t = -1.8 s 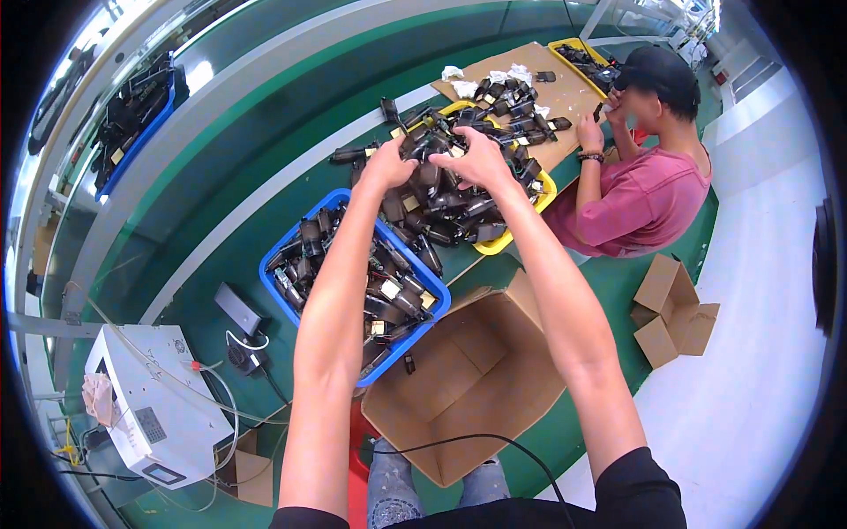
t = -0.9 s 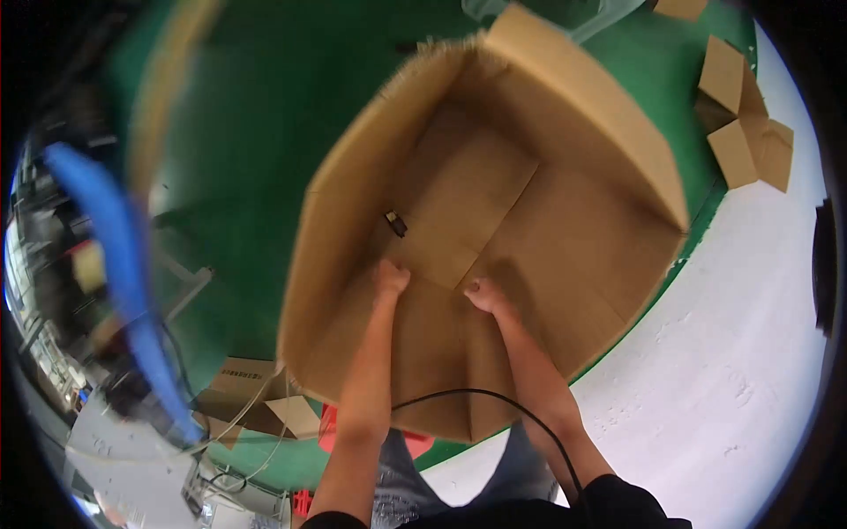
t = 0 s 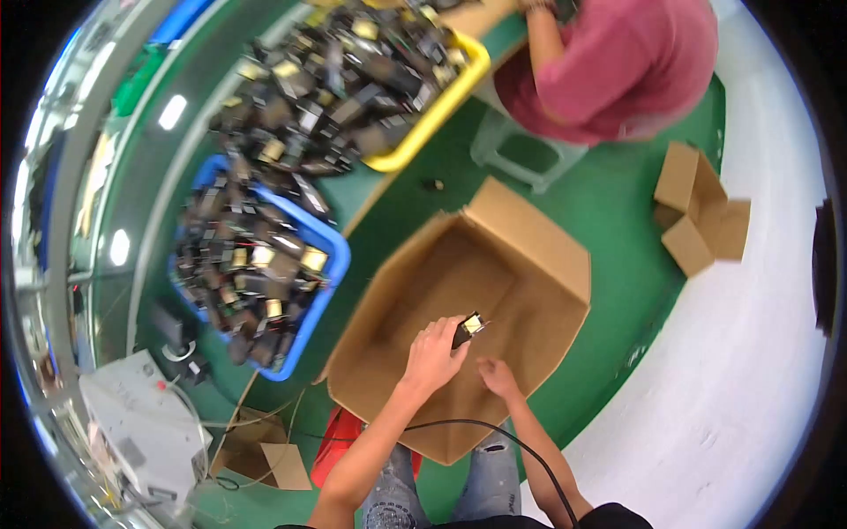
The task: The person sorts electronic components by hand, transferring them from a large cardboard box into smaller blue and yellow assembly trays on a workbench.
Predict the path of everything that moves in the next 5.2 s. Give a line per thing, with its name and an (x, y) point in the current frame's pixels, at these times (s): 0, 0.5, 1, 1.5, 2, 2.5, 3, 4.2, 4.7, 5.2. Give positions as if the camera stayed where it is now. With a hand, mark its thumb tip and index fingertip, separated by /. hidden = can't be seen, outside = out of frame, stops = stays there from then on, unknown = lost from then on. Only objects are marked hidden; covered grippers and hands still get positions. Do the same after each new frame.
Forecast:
large open cardboard box: (461, 317) (461, 317) (461, 317) (458, 340) (461, 327) (374, 303) (353, 236) stops
black component with yellow transformer: (433, 185) (433, 185) (433, 185) (433, 185) (433, 185) (433, 185) (433, 185) (613, 337) (638, 220) (696, 128)
left hand: (468, 342)/(463, 317) (299, 200)/(313, 148) (406, 270)/(391, 239) (407, 264)/(390, 250) (372, 441)/(355, 433) (389, 488)/(369, 489) (358, 310)/(321, 306) (330, 369)/(322, 359) unknown
right hand: (483, 361)/(483, 360) (549, 395)/(549, 391) (543, 253)/(549, 234) (512, 249)/(500, 226) (562, 255)/(561, 244) (455, 233)/(454, 227) (396, 219)/(394, 225) (605, 335)/(606, 345) (640, 231)/(638, 236) (699, 132)/(702, 149)

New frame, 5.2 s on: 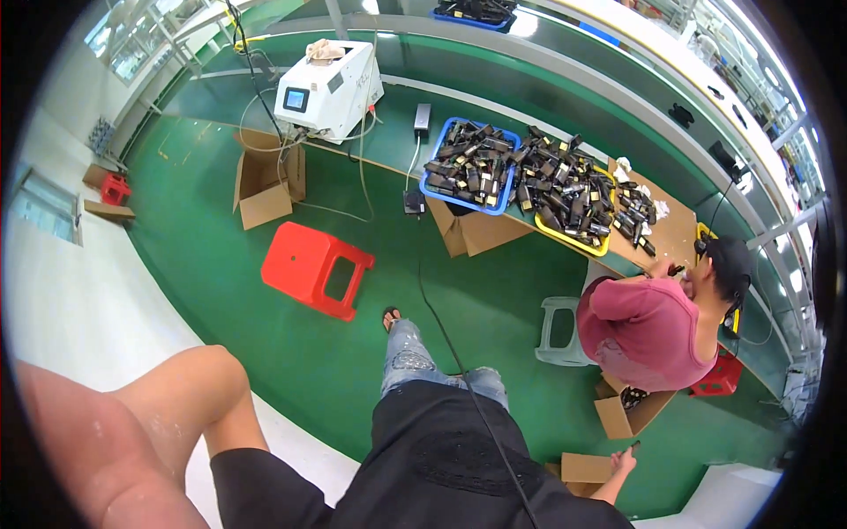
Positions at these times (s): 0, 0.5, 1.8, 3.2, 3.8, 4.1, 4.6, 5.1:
blue tray of black components: (470, 165) (470, 165) (470, 165) (457, 169) (457, 160) (465, 139) (542, 66) (550, 56)
black component with yellow transformer: (634, 448) (516, 400) hidden hidden hidden hidden hidden hidden
left hand: (95, 459)/(59, 413) (194, 80)/(193, 32) (413, 184)/(416, 180) (412, 187)/(408, 185) (408, 166)/(411, 172) (408, 147)/(412, 152) (494, 56)/(496, 65) (526, 39)/(509, 34)
right hand: (631, 442)/(620, 451) (509, 402)/(508, 411) (489, 244)/(496, 254) (473, 227)/(481, 233) (472, 217)/(479, 212) (487, 206)/(496, 200) (579, 121)/(582, 118) (589, 87)/(590, 90)

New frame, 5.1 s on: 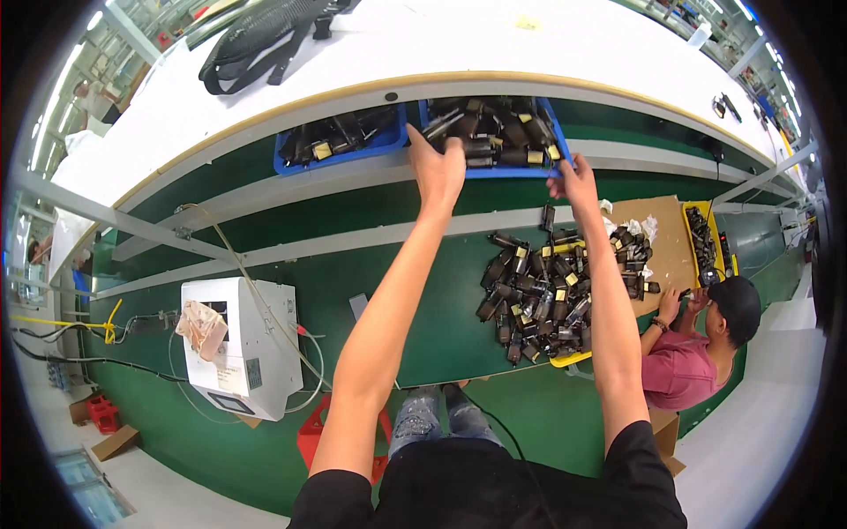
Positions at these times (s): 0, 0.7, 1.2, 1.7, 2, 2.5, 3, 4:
blue tray of black components: (492, 135) (491, 114) stops
bunch of black components: hidden hidden (501, 300) (501, 300) (501, 300) (478, 301) (456, 298) (437, 294)
left hand: (454, 136)/(411, 124) (451, 151)/(424, 120) (459, 374)/(464, 357) (485, 299)/(492, 275) (515, 259)/(520, 234) (474, 285)/(474, 265) (441, 326)/(421, 286) (422, 283)/(419, 261)
right hand: (561, 160)/(560, 159) (548, 163)/(567, 152) (521, 391)/(526, 381) (500, 363)/(518, 356) (491, 361)/(515, 358) (462, 322)/(498, 329) (460, 316)/(493, 314) (450, 303)/(464, 283)

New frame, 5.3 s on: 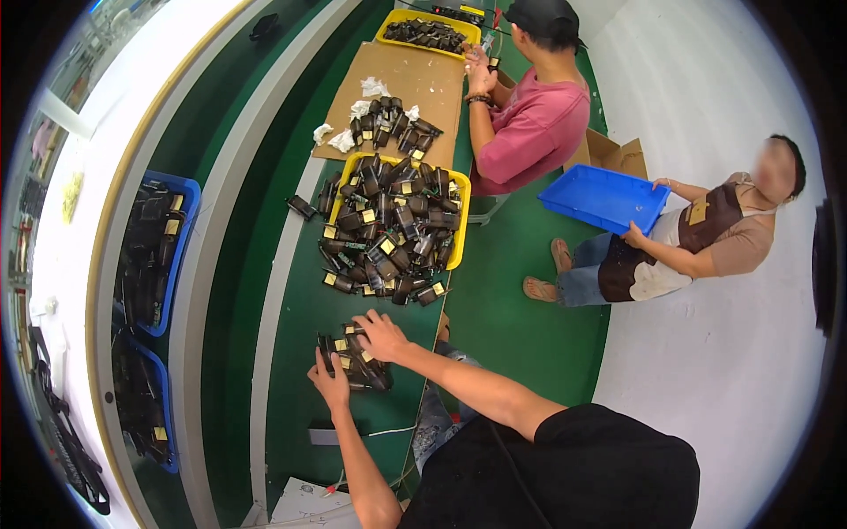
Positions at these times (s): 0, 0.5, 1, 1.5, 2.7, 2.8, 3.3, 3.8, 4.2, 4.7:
bunch of black components: (355, 357) (352, 352) (351, 379) (348, 399) (370, 419) (372, 413) (378, 411) (384, 391) (384, 403) (336, 380)
black component with yellow transformer: hidden hidden (331, 334) (331, 334) (331, 334) (331, 334) (331, 328) (397, 353) (384, 374) (324, 347)
left hand: (336, 356)/(317, 347) (326, 341)/(321, 334) (316, 379)/(324, 362) (327, 417)/(331, 389) (367, 422)/(355, 403) (374, 415)/(363, 400) (377, 406)/(367, 404) (380, 388)/(380, 388) (369, 402)/(374, 390) (315, 385)/(319, 366)
right hand: (360, 337)/(355, 316) (333, 334)/(334, 319) (327, 372)/(327, 358) (341, 420)/(327, 389) (330, 324)/(326, 314) (330, 319)/(327, 309) (328, 348)/(338, 325) (388, 367)/(395, 358) (378, 384)/(382, 370) (322, 362)/(321, 351)

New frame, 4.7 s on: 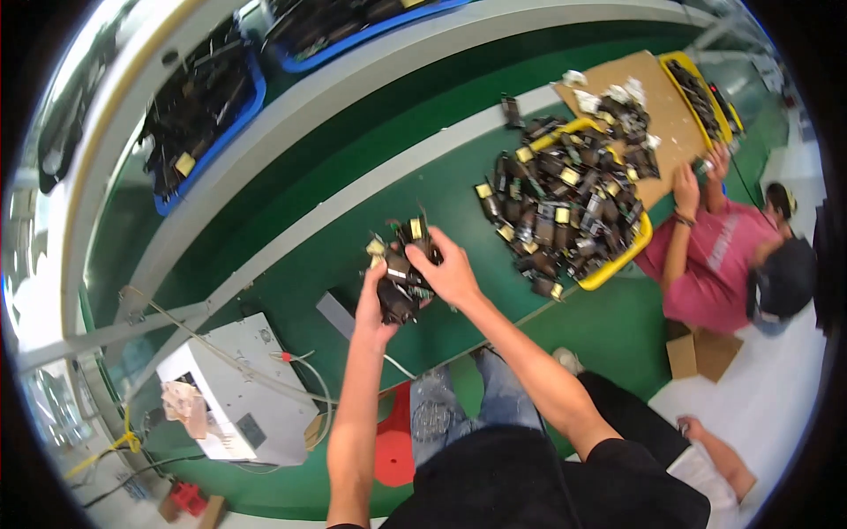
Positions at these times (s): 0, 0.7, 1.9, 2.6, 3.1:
bunch of black components: (401, 274) (301, 137) (270, 93) (260, 98) (255, 99)
left hand: (381, 260)/(398, 247) (283, 126)/(293, 123) (249, 112)/(243, 110) (246, 119)/(237, 119) (247, 109)/(237, 103)
right hand: (411, 247)/(417, 237) (296, 114)/(303, 119) (279, 80)/(287, 63) (282, 83)/(285, 68) (272, 105)/(270, 99)

